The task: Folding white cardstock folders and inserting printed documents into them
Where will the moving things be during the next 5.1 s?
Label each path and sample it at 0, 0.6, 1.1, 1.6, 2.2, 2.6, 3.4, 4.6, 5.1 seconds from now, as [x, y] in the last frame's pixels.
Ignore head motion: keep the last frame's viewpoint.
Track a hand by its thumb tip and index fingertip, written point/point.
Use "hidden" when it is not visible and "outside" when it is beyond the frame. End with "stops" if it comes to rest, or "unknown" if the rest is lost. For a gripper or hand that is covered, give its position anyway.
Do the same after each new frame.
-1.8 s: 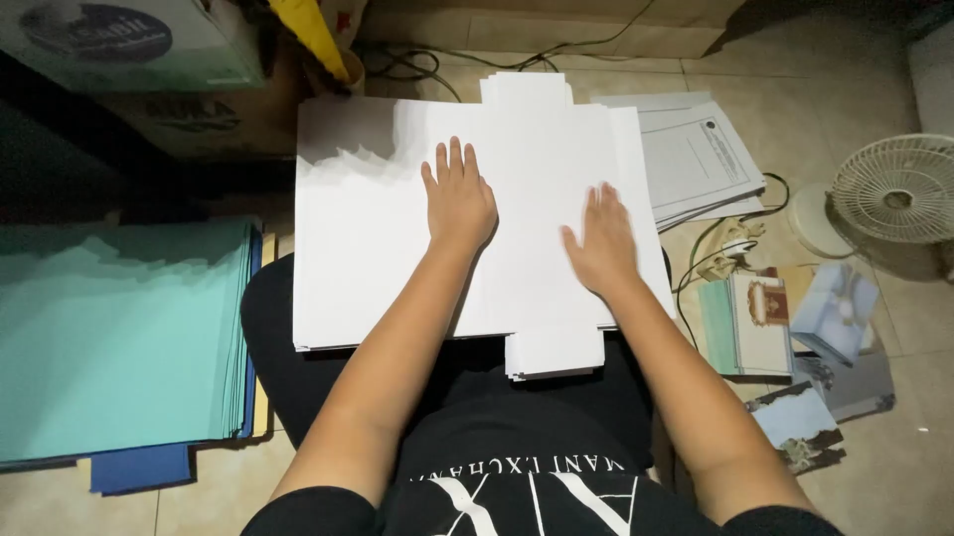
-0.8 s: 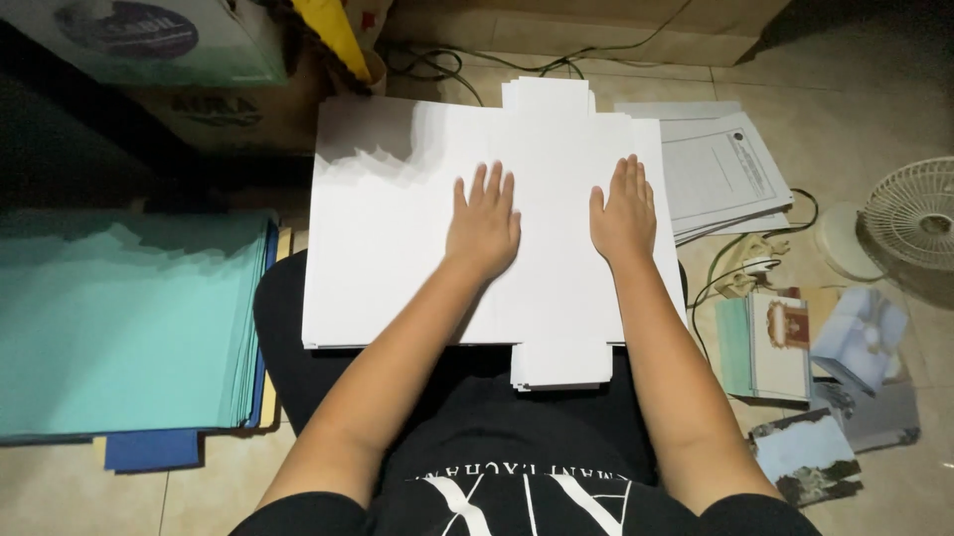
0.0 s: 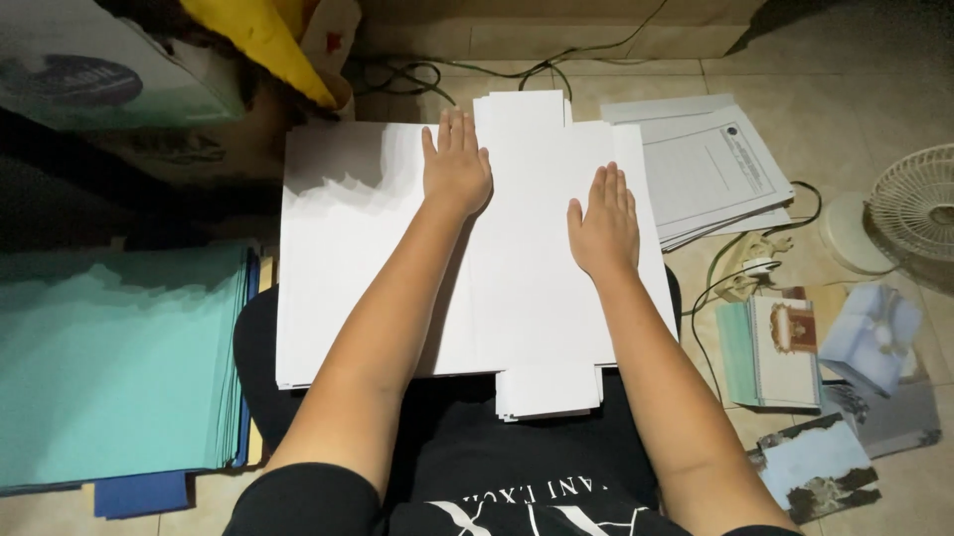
left hand: [481, 148]/[466, 119] [439, 194]/[434, 164] [449, 200]/[451, 176] [444, 205]/[446, 173] [436, 198]/[439, 170] [442, 203]/[446, 177] [484, 190]/[472, 156] [437, 190]/[421, 149] [441, 193]/[439, 162]
right hand: [575, 202]/[604, 175] [475, 262]/[485, 212] [504, 119]/[550, 93] [581, 238]/[608, 201] [469, 168]/[493, 123] [582, 185]/[612, 159] [574, 199]/[603, 173] [443, 181]/[454, 136] [580, 182]/[619, 158]

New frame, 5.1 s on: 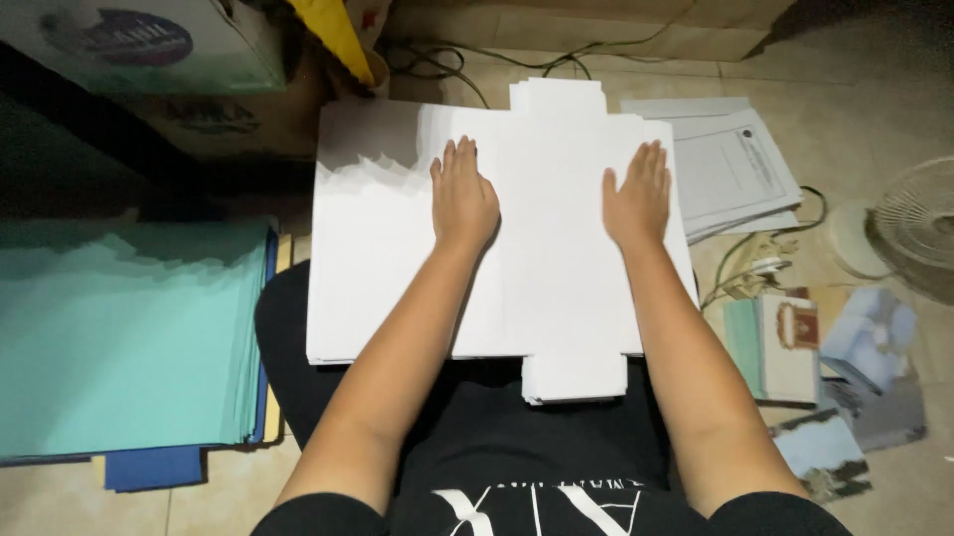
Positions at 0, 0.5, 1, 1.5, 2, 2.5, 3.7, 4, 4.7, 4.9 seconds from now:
white cardstock folder with printed cover: [732, 170] [732, 170] [732, 170] [732, 170] [732, 170] [738, 170] [742, 191] [725, 198] [639, 191] [608, 225]
left hand: [473, 177]/[471, 146] [464, 170]/[461, 137] [481, 173]/[477, 145] [527, 266]/[522, 224] [546, 170]/[520, 133] [547, 167]/[521, 133] [549, 167]/[524, 134] [546, 166]/[526, 135] [524, 217]/[521, 188] [533, 234]/[522, 196]
right hand: [608, 172]/[647, 149] [470, 194]/[477, 148] [604, 156]/[639, 134] [599, 155]/[632, 128] [669, 285]/[678, 250] [675, 226]/[687, 217] [706, 261]/[711, 268] [687, 255]/[705, 265] [703, 298]/[714, 260] [689, 316]/[701, 267]

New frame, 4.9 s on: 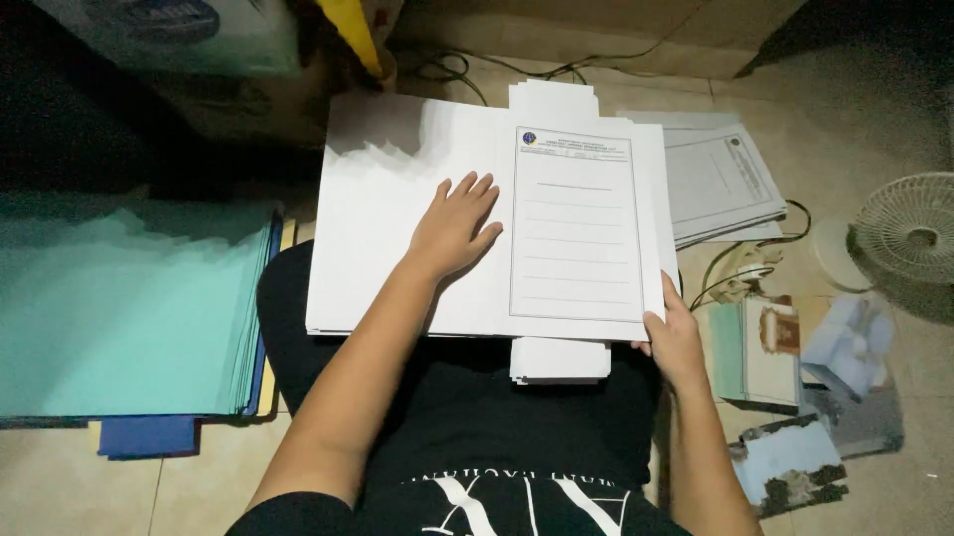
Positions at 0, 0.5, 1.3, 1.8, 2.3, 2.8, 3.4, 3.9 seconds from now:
white cardstock folder with printed cover: [575, 225] [573, 224] [572, 222] [574, 223] [516, 223] [498, 214] [481, 214] [486, 217]
left hand: [502, 226]/[495, 191] [511, 245]/[500, 194] [512, 247]/[500, 197] [511, 245]/[500, 201] [473, 239]/[478, 212] [407, 155]/[365, 105] [465, 178]/[463, 150] [457, 175]/[462, 147]
right hand: [648, 316]/[661, 271] [647, 312]/[659, 270] [652, 273]/[666, 249] [683, 234]/[652, 208] [493, 278]/[493, 233] [488, 276]/[489, 232] [480, 163]/[485, 129] [482, 219]/[492, 183]

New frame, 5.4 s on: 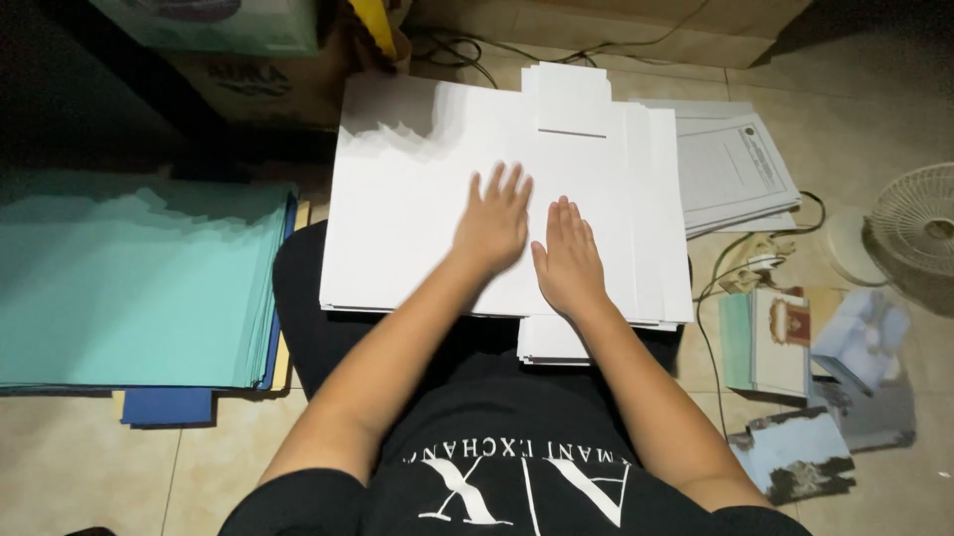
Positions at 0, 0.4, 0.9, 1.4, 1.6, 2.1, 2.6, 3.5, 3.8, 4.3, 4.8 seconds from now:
left hand: [521, 213]/[529, 182] [508, 200]/[509, 168] [513, 198]/[507, 167] stops
right hand: [535, 242]/[555, 208] [569, 239]/[600, 210] [614, 188]/[643, 162] [624, 141]/[640, 116] [629, 197]/[648, 171] [622, 203]/[641, 174] [617, 132]/[635, 105] [587, 319]/[606, 232] [513, 343]/[524, 255] [518, 293]/[534, 244] [550, 227]/[574, 192]

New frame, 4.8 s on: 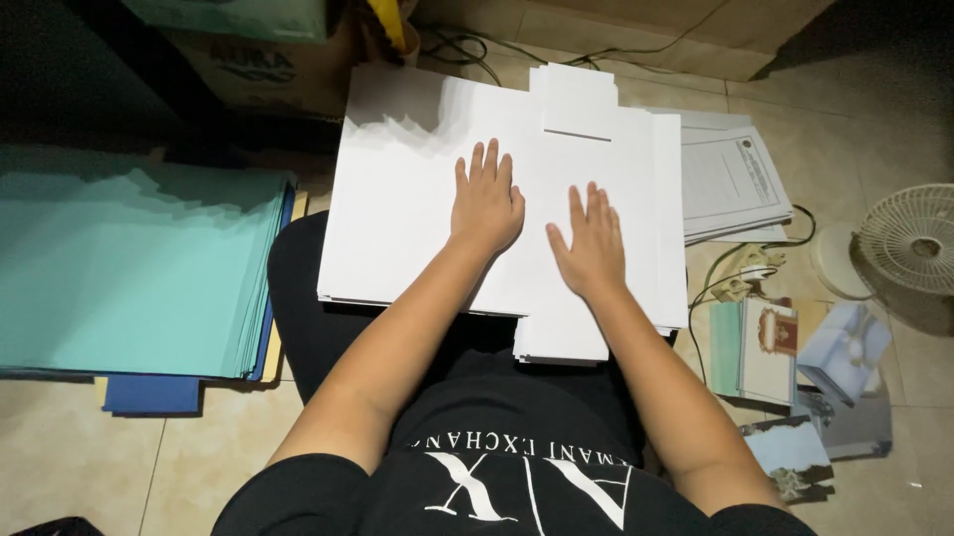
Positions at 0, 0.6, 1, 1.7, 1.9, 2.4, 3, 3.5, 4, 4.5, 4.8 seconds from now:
left hand: [512, 189]/[505, 159] [511, 192]/[504, 163] [512, 195]/[503, 162] [511, 197]/[500, 164] [511, 197]/[500, 165] [510, 197]/[501, 164] [510, 197]/[501, 163] [506, 190]/[498, 162] [509, 194]/[497, 160] [514, 194]/[511, 163] [527, 234]/[525, 197]
right hand: [550, 224]/[575, 192] [568, 158]/[599, 140] [569, 150]/[600, 123] [563, 132]/[585, 101] [561, 133]/[585, 103] [553, 129]/[569, 97] [573, 129]/[602, 105] [559, 145]/[585, 117] [531, 131]/[550, 97] [609, 158]/[645, 147] [613, 176]/[645, 163]

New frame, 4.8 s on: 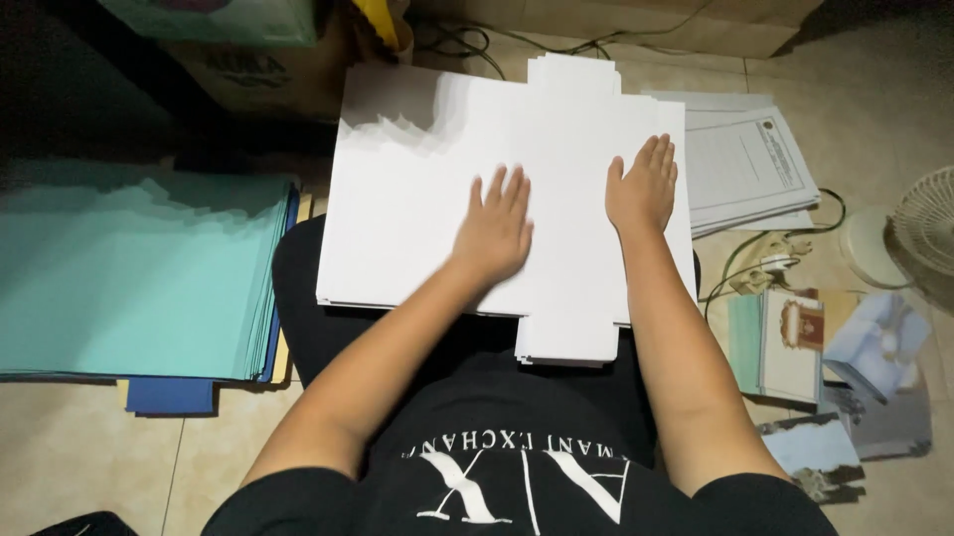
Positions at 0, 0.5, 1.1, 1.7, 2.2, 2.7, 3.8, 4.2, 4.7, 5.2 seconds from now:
white cardstock folder with printed cover: [505, 197] [507, 199] [521, 207] [525, 205] [524, 201] [525, 211] [522, 209] [516, 212] [507, 199] [500, 201]
white cardstock folder with printed cover: [747, 165] [747, 165] [747, 165] [747, 165] [747, 165] [749, 169] [738, 194] [792, 158] [623, 213] [612, 213]
left hand: [529, 223]/[526, 184] [537, 148]/[522, 109] [552, 217]/[540, 175] [545, 157]/[529, 116] [544, 154]/[529, 114] [547, 153]/[531, 113] [547, 151]/[530, 116] [539, 150]/[528, 118] [525, 214]/[529, 180] [541, 234]/[530, 186]
right hand: [619, 158]/[655, 142] [611, 162]/[648, 138] [616, 165]/[649, 141] [617, 224]/[658, 192] [654, 277]/[663, 236] [690, 227]/[705, 211] [720, 260]/[716, 265] [791, 216]/[806, 203] [698, 294]/[715, 254] [688, 297]/[709, 257]

